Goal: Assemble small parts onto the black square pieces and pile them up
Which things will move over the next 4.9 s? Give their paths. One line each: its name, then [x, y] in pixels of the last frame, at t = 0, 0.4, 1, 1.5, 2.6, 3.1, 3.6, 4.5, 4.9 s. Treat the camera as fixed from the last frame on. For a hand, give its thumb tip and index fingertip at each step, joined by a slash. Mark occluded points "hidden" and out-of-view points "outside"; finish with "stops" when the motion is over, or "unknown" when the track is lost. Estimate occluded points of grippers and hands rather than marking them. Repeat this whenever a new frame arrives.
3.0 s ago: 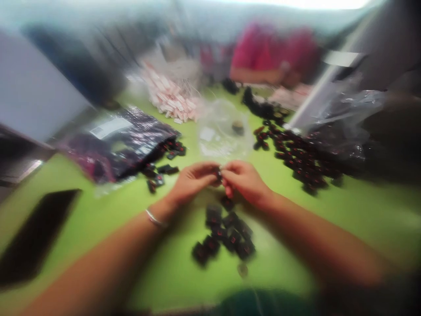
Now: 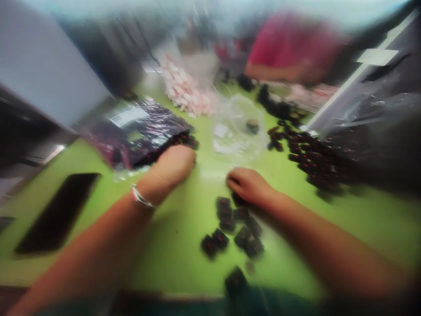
black square piece with red mark: hidden [199, 159] [225, 168] [225, 170] [212, 148] [214, 152] [225, 162] stops
right hand: [229, 181]/[227, 184] [224, 184]/[226, 186] [234, 169]/[234, 173] [232, 173]/[233, 177] [232, 171]/[229, 173] [229, 171]/[229, 174] [235, 165]/[232, 170] stops

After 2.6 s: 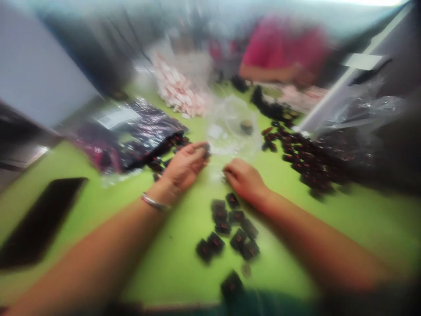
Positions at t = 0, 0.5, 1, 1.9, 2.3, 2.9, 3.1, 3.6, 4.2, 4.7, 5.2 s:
black square piece with red mark: [206, 150] [209, 154] [220, 164] [221, 166] stops
left hand: [209, 150]/[208, 144] [213, 154]/[213, 148] [221, 165]/[224, 156] [223, 167]/[224, 158] [223, 169]/[225, 160] [224, 167]/[223, 159] [223, 171]/[224, 161] [226, 172]/[224, 161] [231, 174]/[227, 165] [226, 171]/[225, 162] [224, 170]/[225, 161]
right hand: [227, 173]/[224, 175] [224, 172]/[224, 175] [229, 167]/[226, 171] [226, 169]/[228, 173] [229, 169]/[229, 173] [225, 168]/[228, 172] [227, 168]/[231, 172] [229, 167]/[231, 172] [230, 171]/[235, 175] [228, 169]/[232, 173] [228, 169]/[230, 174]

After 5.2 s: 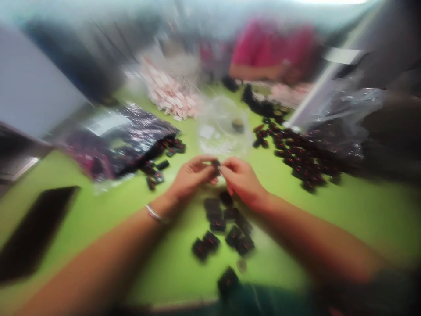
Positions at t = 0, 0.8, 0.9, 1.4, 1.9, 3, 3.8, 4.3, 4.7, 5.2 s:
black square piece with red mark: [216, 167] [216, 166] [216, 166] [217, 166] [219, 169] [222, 169] [220, 170] [223, 174] [219, 172] [222, 177]
left hand: [216, 169]/[216, 160] [214, 169]/[216, 159] [216, 169]/[216, 160] [216, 169]/[216, 159] [220, 174]/[219, 164] [222, 173]/[221, 166] [221, 172]/[220, 165] [225, 178]/[222, 170] [219, 175]/[219, 166] [223, 182]/[222, 174]
right hand: [220, 167]/[222, 173] [220, 165]/[223, 171] [220, 167]/[224, 171] [220, 166]/[224, 170] [224, 170]/[229, 174] [225, 171]/[228, 176] [224, 171]/[224, 176] [226, 175]/[230, 179] [224, 172]/[225, 178] [223, 177]/[228, 182]

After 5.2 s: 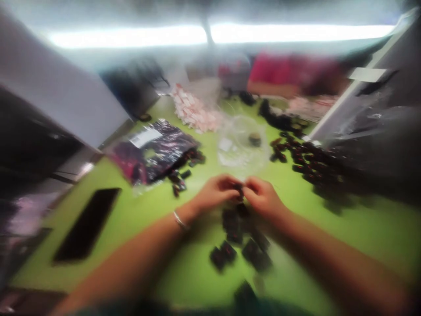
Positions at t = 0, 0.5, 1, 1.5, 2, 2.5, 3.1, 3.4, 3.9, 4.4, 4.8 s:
black square piece with red mark: [239, 190] [242, 214] [247, 228] stops
black square piece with red mark: hidden hidden [205, 171] [217, 186] [226, 190] [223, 186] [233, 183] [235, 186] [236, 188] [233, 180] [224, 169]
left hand: [241, 195]/[240, 186] [193, 173]/[188, 170] [211, 173]/[214, 168] [219, 186]/[221, 186] [224, 191]/[229, 196] [221, 191]/[224, 193] [235, 184]/[239, 176] [237, 189]/[242, 178] [237, 190]/[241, 181] [238, 182]/[236, 173] [229, 170]/[226, 161]
right hand: [241, 190]/[245, 195] [243, 213]/[250, 214] [245, 196]/[244, 199] [243, 197]/[242, 200] [247, 187]/[246, 189] [247, 187]/[246, 189] [247, 186]/[245, 190] [244, 189]/[242, 192] [243, 189]/[242, 191] [244, 189]/[235, 185] [245, 182]/[237, 169]

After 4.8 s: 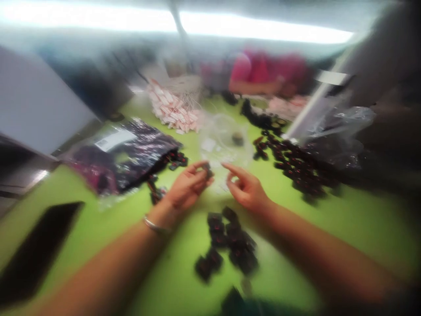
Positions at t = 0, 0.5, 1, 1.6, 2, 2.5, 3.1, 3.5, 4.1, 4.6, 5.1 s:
black square piece with red mark: [207, 170] [205, 170] [207, 171] [209, 173] [218, 181] [220, 183] [215, 178] [215, 175] [220, 181] stops
left hand: [211, 172]/[208, 162] [208, 171]/[207, 162] [211, 174]/[209, 165] [211, 175]/[211, 166] [220, 183]/[221, 174] [222, 186]/[221, 176] [218, 182]/[216, 172] [217, 181]/[217, 168] [223, 186]/[222, 176] [223, 185]/[222, 175] [225, 187]/[223, 178]
right hand: [229, 182]/[220, 169] [223, 191]/[223, 193] [221, 193]/[222, 195] [223, 190]/[222, 192] [229, 181]/[226, 185] [228, 182]/[226, 186] [225, 189]/[216, 180] [229, 180]/[224, 172] [226, 184]/[230, 188] stops

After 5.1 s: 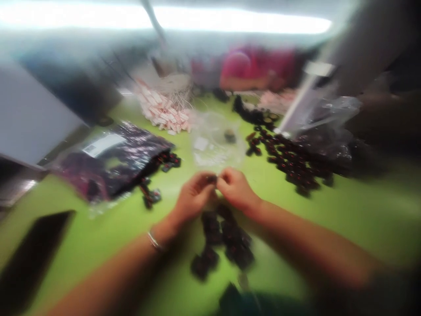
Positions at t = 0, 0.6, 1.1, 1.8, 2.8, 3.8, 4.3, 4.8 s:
black square piece with red mark: [214, 181] [215, 182] [214, 180] [206, 177] hidden hidden hidden hidden
black square piece with red mark: [156, 195] [156, 195] [156, 195] [156, 195] [151, 197] [208, 181] [212, 185] [213, 186]
left hand: [218, 186]/[216, 177] [217, 187]/[217, 177] [213, 182]/[213, 173] [206, 179]/[209, 168] [154, 196]/[156, 188] [209, 183]/[210, 174] [213, 188]/[216, 177] [212, 188]/[216, 178]
right hand: [219, 181]/[223, 185] [221, 182]/[223, 186] [217, 180]/[222, 184] [225, 183]/[225, 186] [223, 198]/[226, 200] [221, 178]/[222, 182] [216, 182]/[218, 186] [216, 183]/[217, 187]

